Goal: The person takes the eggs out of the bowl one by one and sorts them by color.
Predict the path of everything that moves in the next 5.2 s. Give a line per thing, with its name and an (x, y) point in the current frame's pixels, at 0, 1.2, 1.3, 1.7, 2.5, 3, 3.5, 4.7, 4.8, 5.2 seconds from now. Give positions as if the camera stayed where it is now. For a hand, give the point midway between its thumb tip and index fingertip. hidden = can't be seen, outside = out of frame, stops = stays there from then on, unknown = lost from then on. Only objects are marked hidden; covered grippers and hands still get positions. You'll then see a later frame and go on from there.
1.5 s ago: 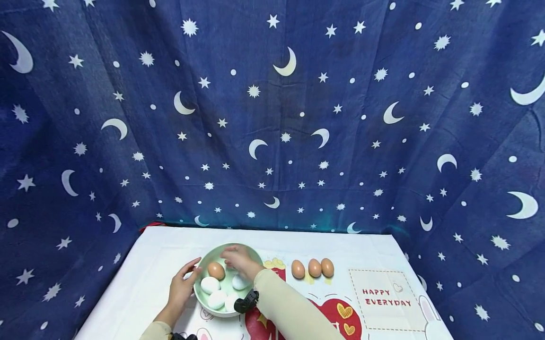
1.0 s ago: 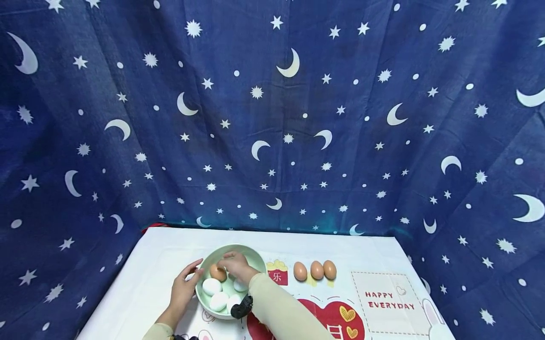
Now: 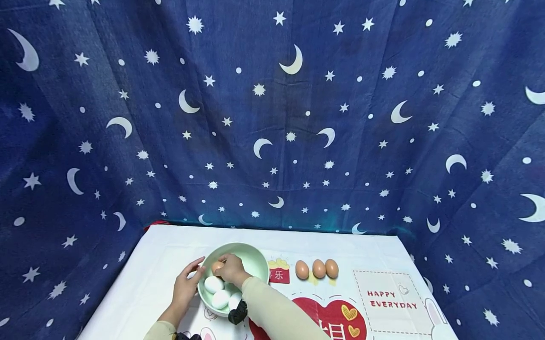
brown egg: (218, 268) (230, 262) (232, 262) (246, 261) (263, 270) (271, 272) (274, 275) (310, 281) (316, 282) (339, 286)
right hand: (217, 269) (229, 260) (231, 259) (246, 259) (264, 266) (272, 268) (275, 271) (312, 276) (318, 277) (342, 281)

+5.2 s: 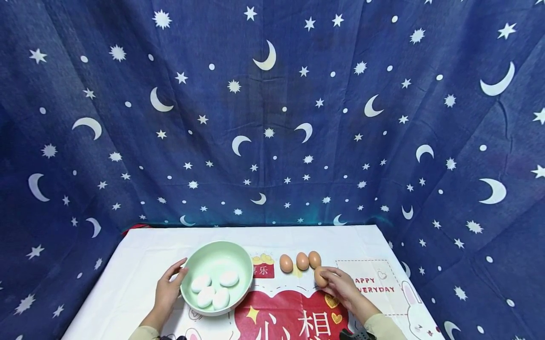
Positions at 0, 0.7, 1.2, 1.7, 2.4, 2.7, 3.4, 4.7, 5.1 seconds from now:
brown egg: (321, 277) (333, 268) (331, 262) (330, 261) stops
right hand: (324, 272) (339, 264) (338, 258) (335, 257) (334, 258) (333, 257) (332, 257) (266, 248) (235, 259)

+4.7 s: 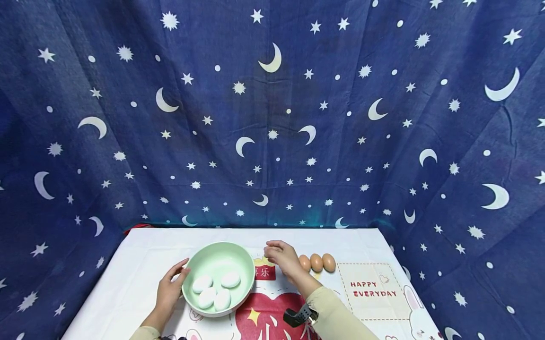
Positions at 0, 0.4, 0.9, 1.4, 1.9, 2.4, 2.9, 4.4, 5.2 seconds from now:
white egg: (230, 280) (230, 280) (230, 280) (230, 280) (228, 282) (226, 280) (226, 276) (228, 271) (240, 286)
right hand: (268, 250) (237, 260) (227, 270) (226, 278) (226, 282) (223, 279) (224, 273) (228, 267) (239, 283)

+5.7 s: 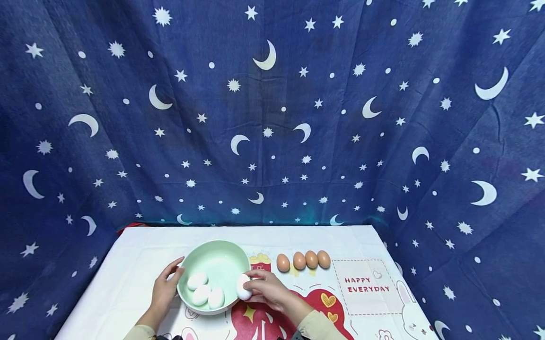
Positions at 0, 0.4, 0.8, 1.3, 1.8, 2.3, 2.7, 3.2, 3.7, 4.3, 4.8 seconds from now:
white egg: (244, 287) (259, 291) (271, 290) (283, 287) stops
right hand: (244, 283) (260, 287) (272, 287) (285, 284) (288, 282) (288, 283) (288, 281) (288, 281) (289, 272) (259, 265) (225, 276)

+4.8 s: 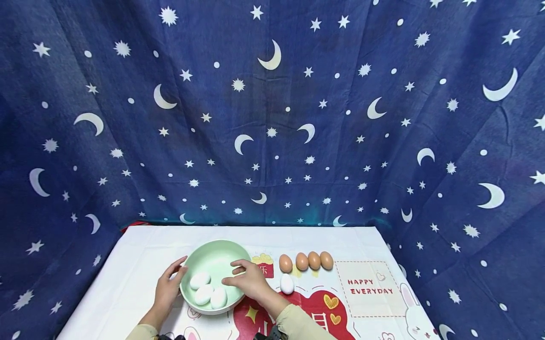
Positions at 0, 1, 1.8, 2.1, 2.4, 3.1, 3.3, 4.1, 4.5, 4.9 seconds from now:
white egg: (218, 297) (218, 297) (218, 296) (218, 293) (218, 288) (216, 281) (216, 281) (222, 280) (227, 284) (242, 290)
right hand: (228, 276) (214, 292) (216, 298) (216, 297) (215, 292) (213, 282) (213, 282) (220, 280) (226, 284) (241, 288)

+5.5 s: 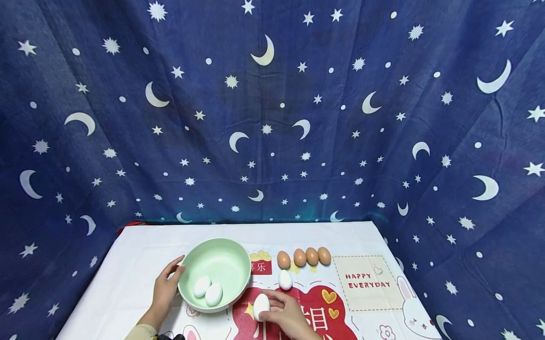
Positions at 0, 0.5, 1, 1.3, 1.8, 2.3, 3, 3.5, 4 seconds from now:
white egg: (261, 307) (292, 302) (305, 290) (306, 285) (305, 282) stops
right hand: (263, 306) (294, 301) (307, 288) (309, 284) (309, 281) (308, 280) (308, 280) (302, 266) (250, 262)

